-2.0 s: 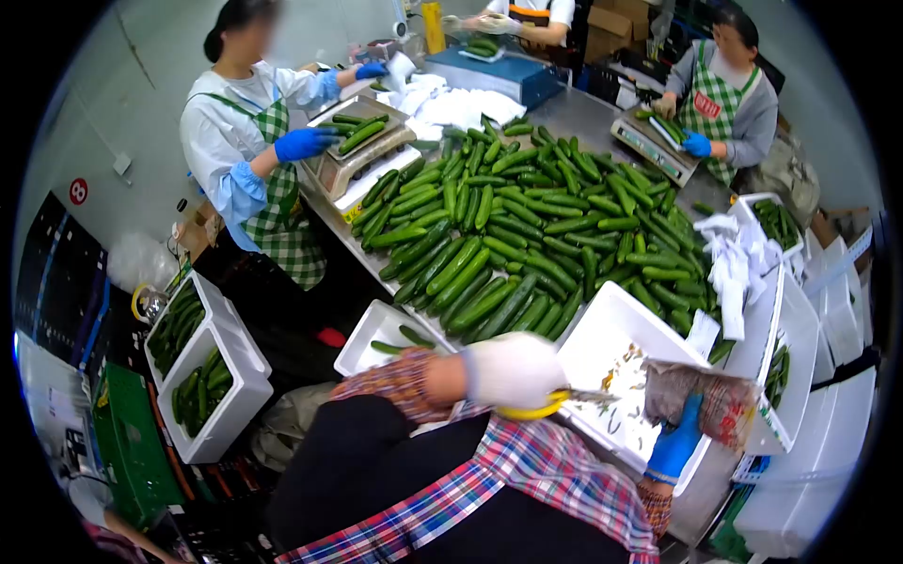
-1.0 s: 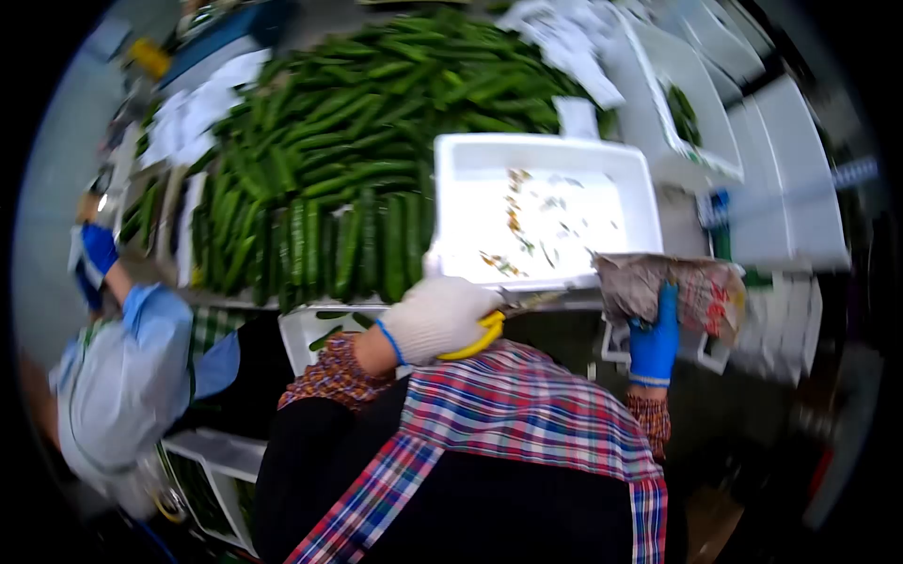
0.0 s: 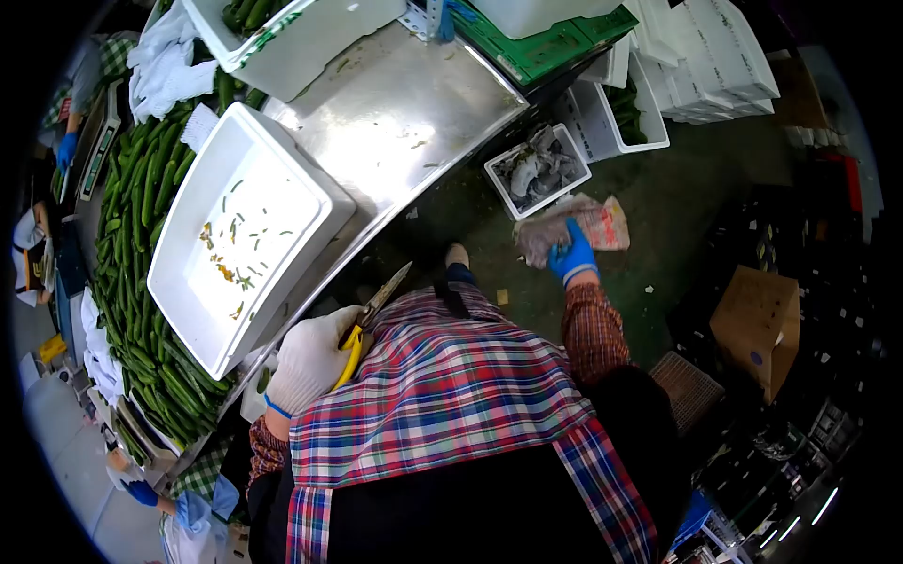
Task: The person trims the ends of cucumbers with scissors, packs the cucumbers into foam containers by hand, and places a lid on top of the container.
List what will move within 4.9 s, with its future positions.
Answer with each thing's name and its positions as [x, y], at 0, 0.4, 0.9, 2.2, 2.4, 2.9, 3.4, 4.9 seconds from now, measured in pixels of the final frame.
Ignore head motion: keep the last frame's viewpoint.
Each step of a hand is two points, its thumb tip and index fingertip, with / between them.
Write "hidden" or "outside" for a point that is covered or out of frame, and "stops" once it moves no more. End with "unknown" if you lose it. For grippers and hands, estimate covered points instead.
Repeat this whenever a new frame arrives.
scissors with yellow and red handles: [363, 321] [382, 309] [318, 359] [248, 399] [262, 398] [311, 375] [326, 372] [362, 337]
crumpled newspaper: [570, 230] [523, 180] stops
open white foam box with scraps: [246, 237] [246, 237] [246, 237] [218, 261] [222, 246] [295, 238] [183, 205] [652, 122]
left hand: [366, 339]/[361, 316] [393, 322]/[381, 301] [331, 374]/[316, 351] [246, 393]/[236, 377] [259, 392]/[241, 373] [310, 379]/[301, 360] [328, 381]/[323, 366] [361, 348]/[358, 329]
right hand: [571, 222]/[568, 228] [545, 220]/[544, 219] [431, 224]/[429, 206] [332, 351]/[310, 336] [355, 321]/[319, 314] [440, 298]/[401, 290] [393, 319]/[376, 296] [663, 242]/[649, 206]

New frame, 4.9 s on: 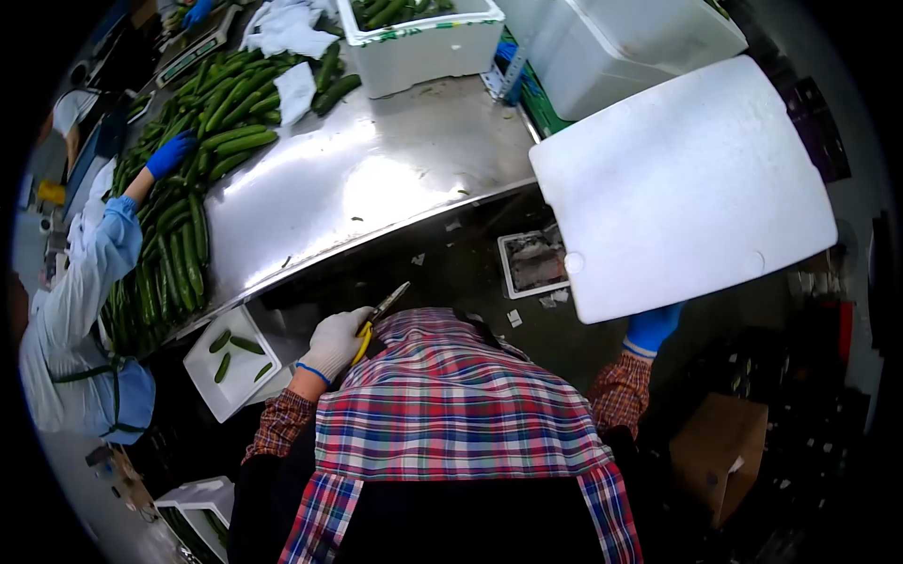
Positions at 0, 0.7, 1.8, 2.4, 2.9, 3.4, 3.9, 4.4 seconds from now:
scissors with yellow and red handles: [372, 320] [375, 326] [449, 290] [545, 281] [635, 322] [646, 271] [653, 227] [699, 233]
open white foam box with scraps: [680, 190] [700, 218] [602, 290] [649, 374] [699, 306] [715, 158] [697, 108] [693, 123]
left hand: [368, 330]/[371, 312] [373, 333]/[373, 315] [456, 301]/[448, 279] [546, 293]/[543, 275] [641, 333]/[631, 317] [635, 268]/[632, 263] [659, 234]/[653, 227] [701, 230]/[698, 230]
right hand: [679, 292]/[669, 264] [672, 255]/[660, 235] [639, 317]/[622, 303] [647, 387]/[648, 390] [717, 327]/[710, 323] [733, 175]/[731, 172] [713, 111]/[719, 101] [737, 133]/[732, 134]

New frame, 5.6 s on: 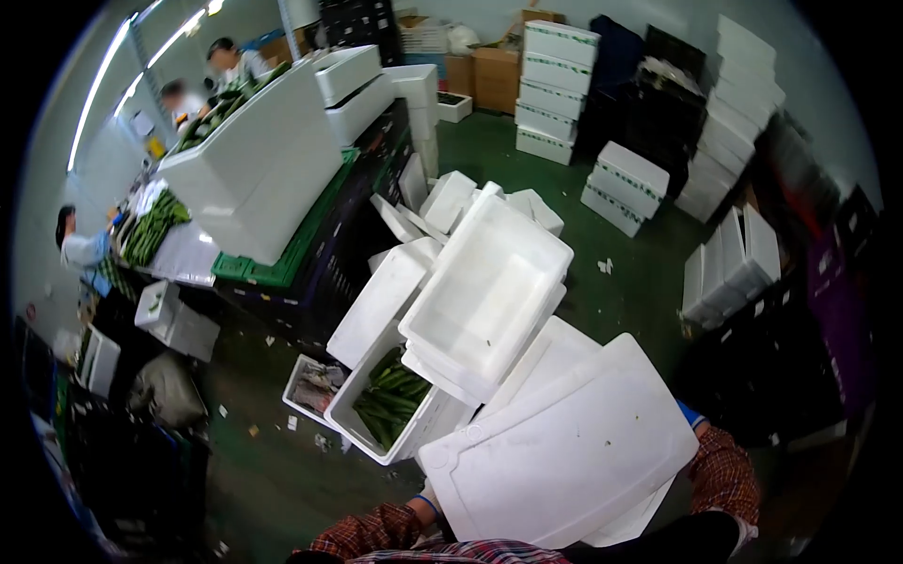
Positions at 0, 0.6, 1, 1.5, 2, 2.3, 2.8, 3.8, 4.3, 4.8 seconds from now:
scissors with yellow and red handles: hidden hidden [156, 448] [112, 465] [95, 354] [104, 297] [136, 254] [146, 218] [145, 226] [146, 227]
white foam box packed with cucumbers: [559, 451] [477, 428] [240, 441] [167, 408] [153, 322] [156, 275] [170, 286] [180, 246] [177, 245] [181, 251]
white foam lid: [562, 448] [439, 450] [229, 494] [179, 460] [149, 363] [143, 316] [155, 276] [171, 233] stops
printed packing tape strip: hidden hidden [219, 411] [191, 428] [165, 340] [154, 283] hidden hidden hidden hidden
left hand: [466, 472]/[479, 465] [366, 439]/[385, 424] [187, 479]/[193, 464] [143, 467]/[147, 455] [105, 364]/[109, 354] [107, 304]/[112, 296] [134, 255]/[139, 250] [149, 216]/[149, 214] [147, 226]/[150, 223] [146, 231]/[148, 221]
right hand: [654, 394]/[639, 390] [603, 376]/[583, 371] [328, 444]/[323, 439] [216, 365]/[217, 369] [190, 313]/[190, 317] [191, 294]/[193, 296] [195, 275]/[197, 275] [213, 231]/[213, 231] [189, 229]/[192, 231] [170, 246]/[178, 244]

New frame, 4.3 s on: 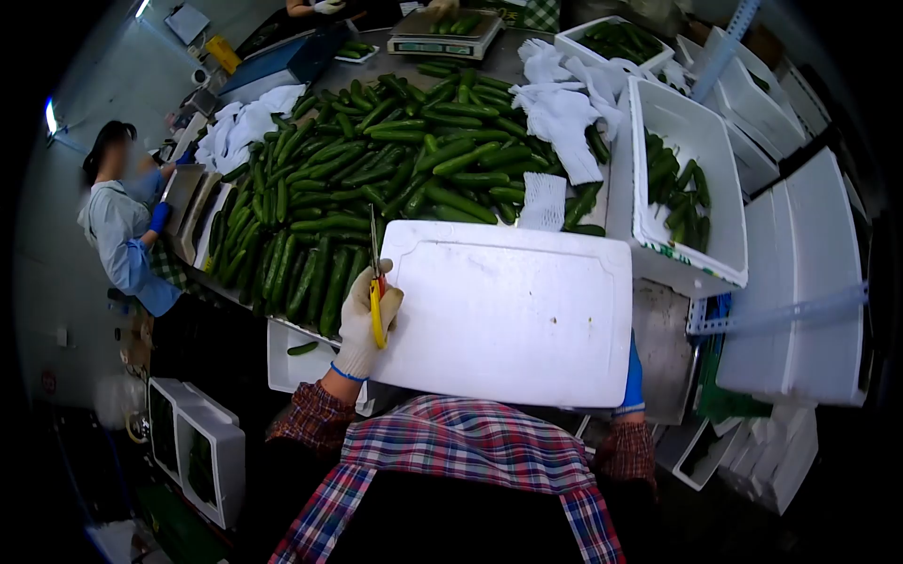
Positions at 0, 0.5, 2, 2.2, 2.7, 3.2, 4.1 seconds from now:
scissors with yellow and red handles: [377, 282] [393, 290] [316, 373] [327, 384] [358, 371] [444, 318] [439, 322]
white foam lid: [504, 313] [497, 312] [502, 297] [502, 294] [504, 298] [475, 323] [475, 323]
printed packing tape strip: hidden hidden [472, 387] [469, 385] [473, 390] [446, 423] [605, 410]
left hand: [399, 291]/[388, 266] [399, 305]/[393, 271] [306, 393]/[317, 374] [310, 405]/[322, 385] [344, 375]/[348, 368] [434, 324]/[444, 302] [427, 332]/[437, 308]
right hand: [628, 335]/[603, 322] [617, 400]/[607, 374] [608, 397]/[614, 378] [609, 397]/[614, 377] [607, 398]/[613, 380] [501, 439]/[512, 431] [531, 469]/[531, 467]

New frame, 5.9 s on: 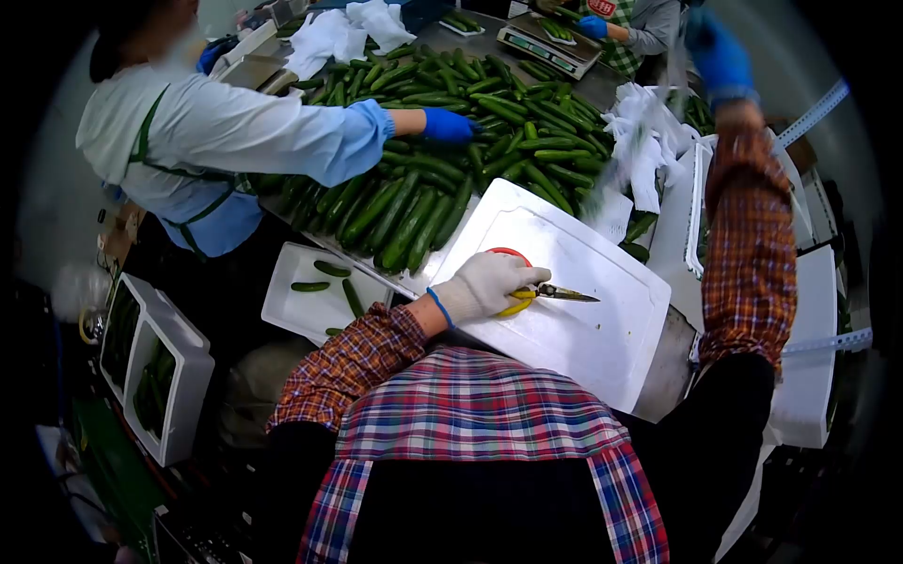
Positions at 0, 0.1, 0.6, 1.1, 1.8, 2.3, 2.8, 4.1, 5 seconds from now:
scissors with yellow and red handles: [536, 289] [535, 288] [541, 294] [496, 405] [399, 325] [433, 311] [527, 304] [450, 242] [443, 237]
white foam lid: [557, 293] [557, 293] [557, 293] [557, 293] [557, 293] [557, 293] [580, 281] [545, 238] [542, 229]
printed packing tape strip: [635, 148] [573, 104] [686, 247] [659, 364] [555, 507] [469, 366] [472, 371] [616, 453] [616, 453]
left hand: [528, 296]/[544, 274] [528, 295]/[543, 274] [537, 305]/[550, 290] [479, 408]/[507, 396] [411, 342]/[416, 316] [451, 330]/[450, 306] [516, 315]/[525, 291] [464, 262]/[460, 227] [451, 252]/[447, 220]
right hand: [696, 39]/[696, 33] [710, 4]/[708, 0] [839, 146]/[834, 140] unknown

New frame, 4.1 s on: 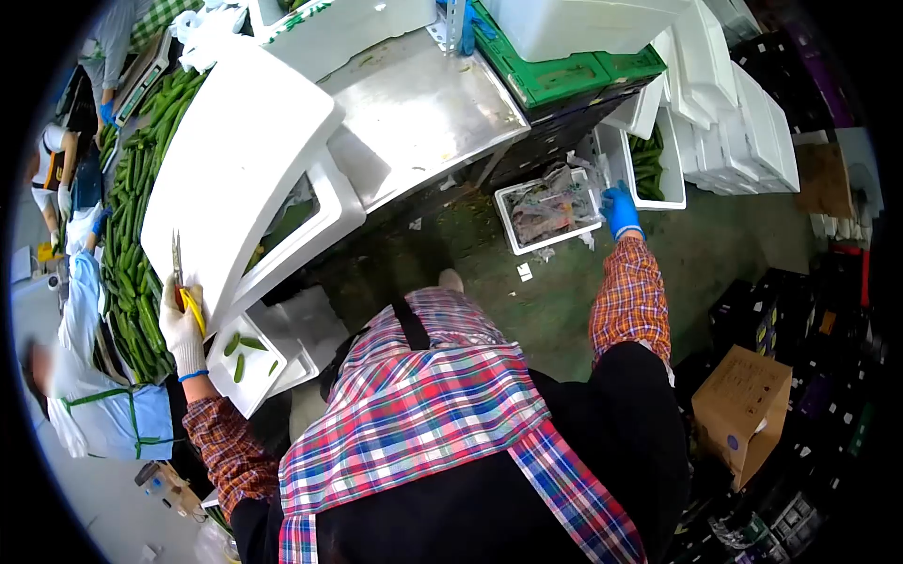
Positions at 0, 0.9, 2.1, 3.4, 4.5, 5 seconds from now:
scissors with yellow and red handles: [182, 286] [181, 287] [227, 244] [320, 275] [183, 339] [184, 319]
white foam lid: [233, 176] [230, 172] [649, 234] hidden hidden hidden
translucent white liner sheet: [293, 211] [293, 211] [293, 211] [293, 211] [327, 98] [317, 127]
left hand: [200, 281]/[179, 269] [192, 286]/[174, 276] [237, 251]/[234, 225] [349, 267]/[326, 252] [191, 338]/[186, 318] [191, 313]/[187, 293]
right hand: [614, 187]/[619, 177] [496, 196]/[489, 186] [679, 358]/[673, 339] [566, 130]/[550, 140] [315, 80]/[320, 59] [322, 126]/[303, 114]

